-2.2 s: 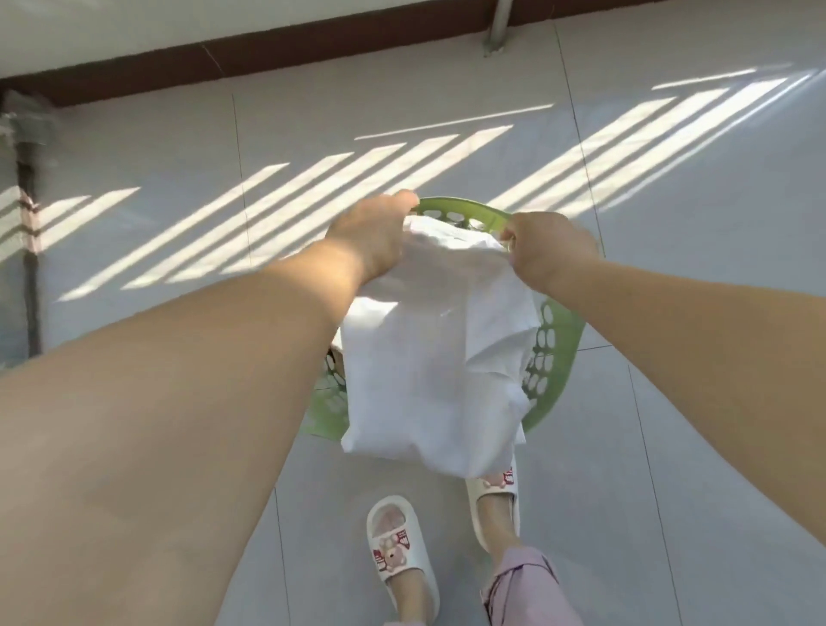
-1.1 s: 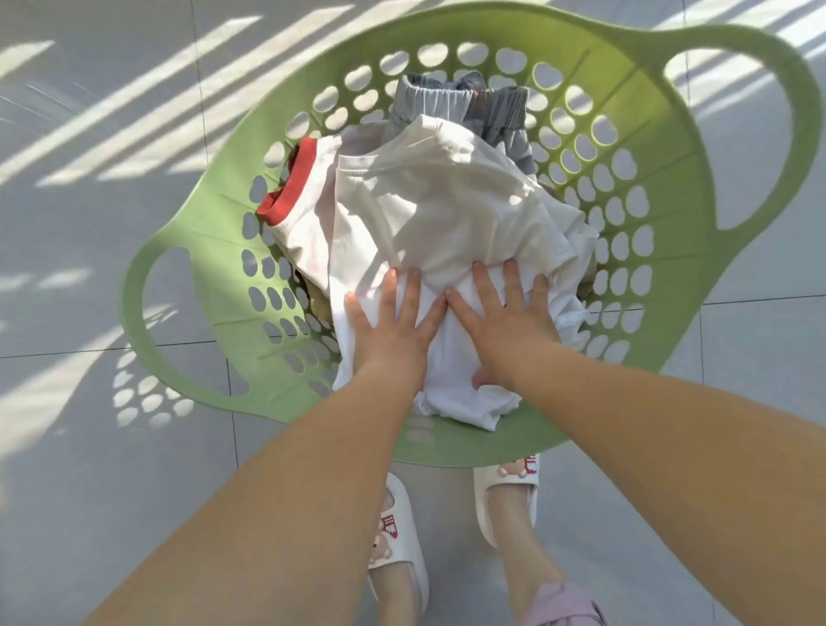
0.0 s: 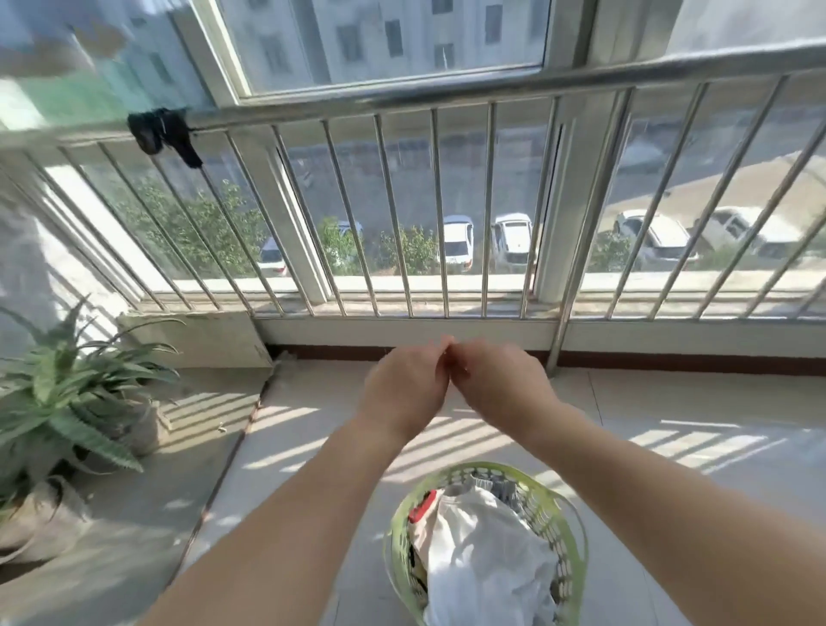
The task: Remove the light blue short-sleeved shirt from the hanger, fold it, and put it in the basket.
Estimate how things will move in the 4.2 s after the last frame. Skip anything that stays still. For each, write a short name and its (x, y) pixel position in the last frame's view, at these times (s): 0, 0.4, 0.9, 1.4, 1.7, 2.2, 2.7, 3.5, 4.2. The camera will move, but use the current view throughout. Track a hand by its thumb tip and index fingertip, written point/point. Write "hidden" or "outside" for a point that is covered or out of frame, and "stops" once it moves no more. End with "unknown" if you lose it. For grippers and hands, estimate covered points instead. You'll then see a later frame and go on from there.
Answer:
left hand: (442, 351)/(458, 354) (338, 73)/(368, 59) unknown
right hand: (453, 352)/(444, 365) (340, 65)/(328, 98) unknown

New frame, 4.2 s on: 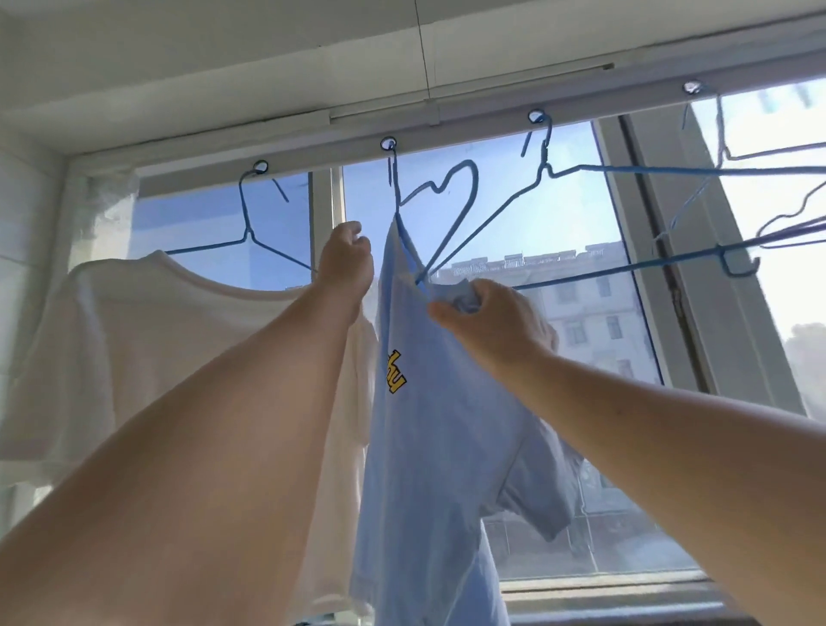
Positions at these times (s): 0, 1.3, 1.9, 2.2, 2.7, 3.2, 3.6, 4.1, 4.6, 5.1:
light blue Pikachu shirt: (439, 445) (509, 529) outside outside outside hidden hidden hidden hidden hidden
left hand: (360, 240)/(359, 223) (407, 275)/(413, 301) (449, 469)/(456, 479) outside outside unknown
right hand: (439, 300)/(469, 323) (544, 353)/(578, 377) (584, 551)/(641, 575) outside outside outside unknown

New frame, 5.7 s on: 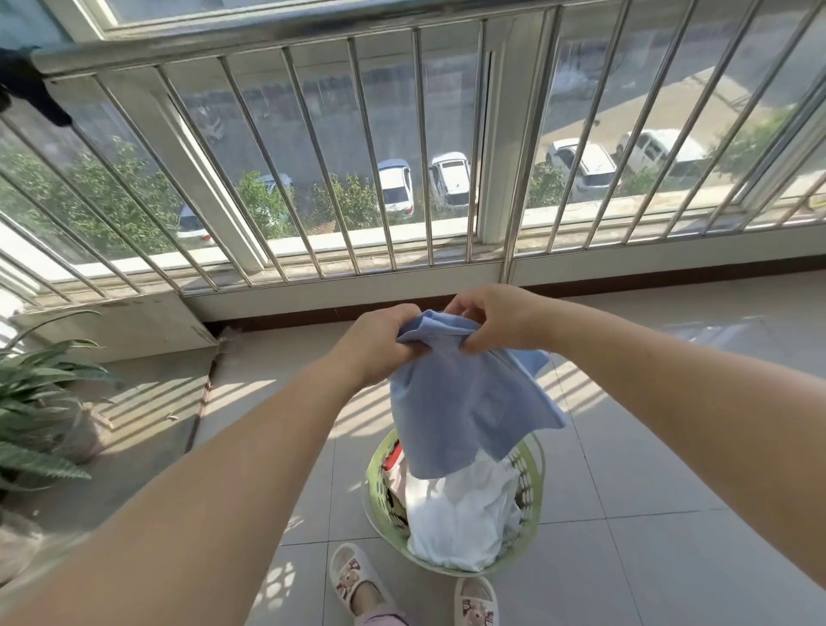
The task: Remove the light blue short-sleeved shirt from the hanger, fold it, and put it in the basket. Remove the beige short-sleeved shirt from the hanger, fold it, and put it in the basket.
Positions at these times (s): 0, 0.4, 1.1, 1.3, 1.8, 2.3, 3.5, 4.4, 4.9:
light blue Pikachu shirt: (462, 400) (442, 395) (431, 442) (425, 479) (432, 485) (433, 487) (351, 476) hidden hidden
left hand: (429, 345)/(426, 340) (403, 364)/(406, 359) (388, 462)/(399, 465) (378, 502)/(393, 510) (402, 453)/(419, 441) (412, 483)/(425, 460) (257, 236)/(270, 238) unknown
right hand: (461, 349)/(447, 336) (482, 360)/(473, 366) (469, 461)/(464, 464) (463, 520)/(455, 523) (466, 464)/(457, 464) (457, 475)/(452, 468) (256, 235)/(248, 236) unknown

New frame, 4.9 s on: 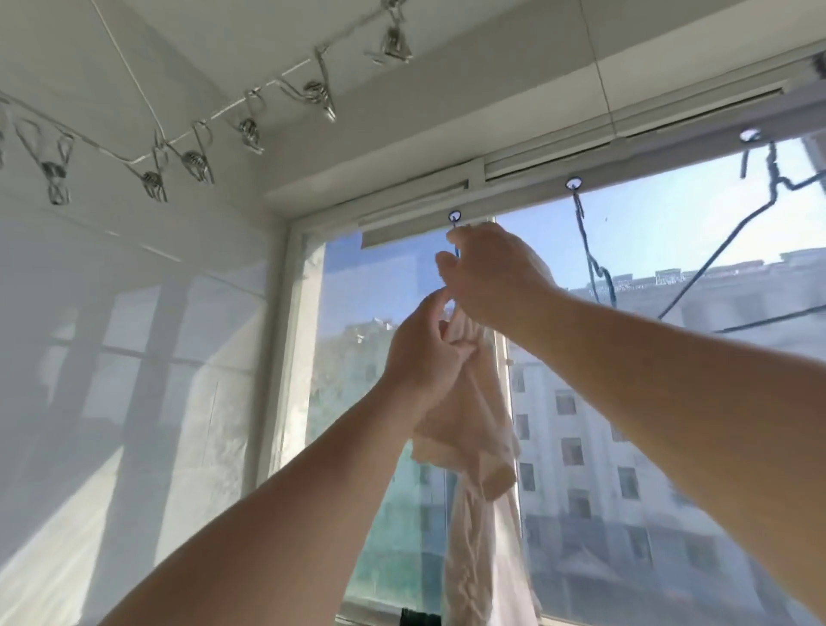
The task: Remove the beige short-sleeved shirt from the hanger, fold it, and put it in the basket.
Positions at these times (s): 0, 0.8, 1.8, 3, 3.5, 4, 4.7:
beige Mickey shirt: (480, 452) (499, 438) (515, 490) (537, 534) outside outside outside
blue wire hanger: (458, 258) (468, 261) (502, 245) (489, 254) (489, 254) hidden hidden
left hand: (473, 339)/(464, 299) (473, 285)/(514, 256) (495, 257)/(494, 221) (470, 357)/(480, 363) (478, 451)/(482, 461) outside outside
right hand: (449, 245)/(447, 247) (542, 278)/(530, 283) (546, 340)/(550, 345) (542, 414)/(546, 416) (561, 460)/(560, 454) outside outside

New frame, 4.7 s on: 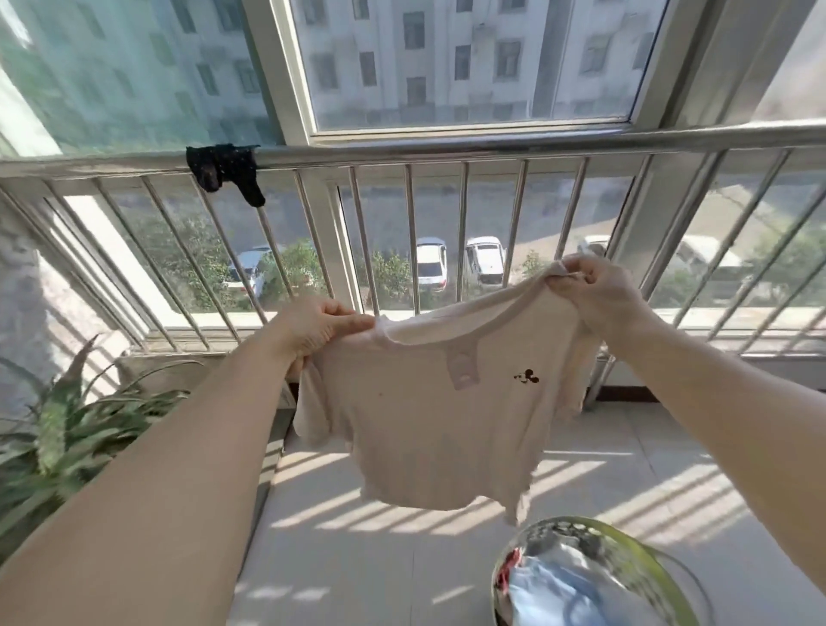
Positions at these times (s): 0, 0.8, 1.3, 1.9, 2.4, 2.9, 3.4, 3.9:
beige Mickey shirt: (439, 407) (618, 487) (650, 532) (713, 582) (722, 589) (719, 580) (702, 588) (703, 560)
left hand: (384, 323)/(371, 327) (578, 421)/(578, 432) (617, 457)/(642, 464) (697, 543)/(688, 530) (760, 527)/(762, 533) (748, 520)/(749, 530) (686, 565)/(678, 544) (633, 516)/(645, 525)
right hand: (544, 276)/(542, 273) (620, 412)/(622, 426) (626, 479)/(622, 464) (696, 519)/(685, 515) (738, 579)/(720, 533) (730, 556)/(707, 511) (766, 532)/(746, 528) (771, 551)/(764, 552)

